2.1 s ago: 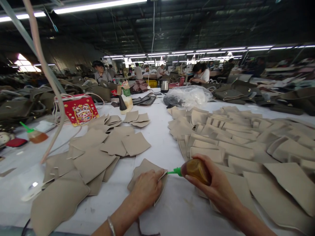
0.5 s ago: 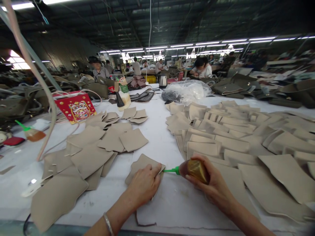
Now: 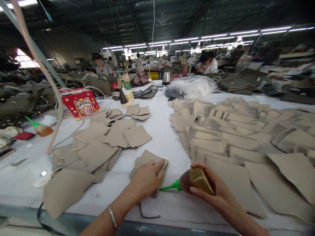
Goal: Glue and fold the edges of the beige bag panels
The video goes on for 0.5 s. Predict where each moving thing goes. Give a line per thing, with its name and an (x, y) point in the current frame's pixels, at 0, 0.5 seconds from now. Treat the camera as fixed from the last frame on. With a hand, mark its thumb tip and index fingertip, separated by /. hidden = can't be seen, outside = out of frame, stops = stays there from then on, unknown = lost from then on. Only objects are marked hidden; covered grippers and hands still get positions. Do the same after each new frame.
right hand: (192, 182)/(193, 165) (193, 189)/(195, 171)

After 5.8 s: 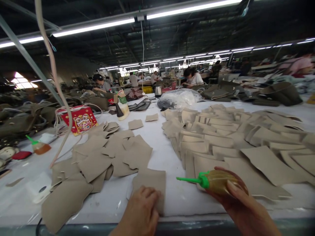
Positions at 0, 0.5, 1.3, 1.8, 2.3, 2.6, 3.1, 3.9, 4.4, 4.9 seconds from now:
amber glue bottle with green nozzle: (220, 182) (215, 183) (191, 174) (191, 171) (193, 177) (193, 177) (191, 197) (194, 184) (192, 189) (191, 195)
left hand: (156, 210)/(163, 195) (160, 193)/(161, 184) (156, 186)/(164, 174) (158, 186)/(164, 175) (158, 187)/(163, 175) stops
right hand: (228, 180)/(219, 170) (213, 182)/(214, 168) (185, 177)/(187, 162) (186, 175)/(188, 162) (188, 179)/(191, 166) (188, 183)/(191, 169) (187, 196)/(189, 179) (189, 189)/(193, 174) (188, 191)/(190, 175) (187, 199)/(189, 181)

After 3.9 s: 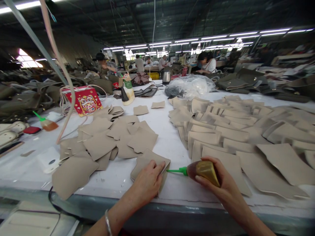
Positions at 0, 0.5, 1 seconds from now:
amber glue bottle with green nozzle: (202, 172) (199, 178) (197, 183)
right hand: (197, 178)/(201, 163) (195, 179)/(198, 164) (194, 186)/(196, 169)

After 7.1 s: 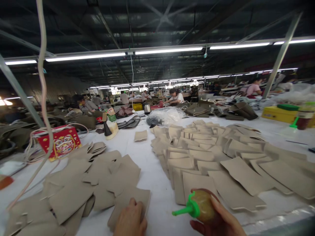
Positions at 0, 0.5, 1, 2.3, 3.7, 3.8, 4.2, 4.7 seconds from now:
amber glue bottle with green nozzle: hidden (191, 200) (174, 189) (171, 190) (173, 208) (171, 219) (171, 212) (172, 207)
left hand: (140, 217)/(142, 211) (140, 218)/(142, 210) (136, 205)/(146, 192) (138, 211)/(145, 198) stops

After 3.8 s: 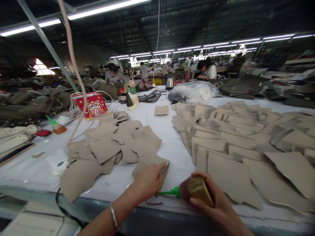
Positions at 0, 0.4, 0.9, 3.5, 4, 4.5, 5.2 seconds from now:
amber glue bottle with green nozzle: (195, 191) (196, 185) (198, 181) hidden hidden (218, 162) (217, 168)
beige bag panel: (151, 170) (151, 169) (151, 169) hidden hidden (137, 149) (137, 149)
beige bag panel: (161, 110) (161, 110) (161, 110) (162, 107) (152, 145) (152, 167) (148, 181)
left hand: (160, 174)/(166, 163) (160, 175)/(166, 164) (160, 174)/(165, 164) (163, 109)/(163, 111) (158, 145)/(159, 139) (166, 183)/(163, 162) (159, 181)/(159, 175)
right hand: (192, 192)/(194, 174) (193, 185)/(195, 169) (193, 190)/(195, 173) unknown

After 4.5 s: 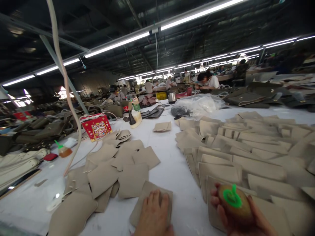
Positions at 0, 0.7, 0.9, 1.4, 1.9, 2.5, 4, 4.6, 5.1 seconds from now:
amber glue bottle with green nozzle: (235, 204) (231, 220) (234, 230) outside (208, 218) (205, 223) outside outside outside
beige bag panel: (152, 205) (144, 233) (140, 230) (138, 224) (146, 215) (146, 215) (145, 218) (145, 220) (146, 220)
left hand: (169, 232)/(165, 196) (158, 231)/(160, 219) outside/(159, 219) (154, 218)/(159, 215) (161, 213)/(170, 202) (163, 217)/(170, 208) (161, 218)/(169, 205) stops
right hand: (241, 196)/(223, 188) (240, 214)/(226, 198) (242, 230)/(229, 203) outside/(235, 208) (200, 224)/(204, 199) (197, 222)/(201, 200) outside/(203, 219) outside/(203, 228) outside/(211, 224)

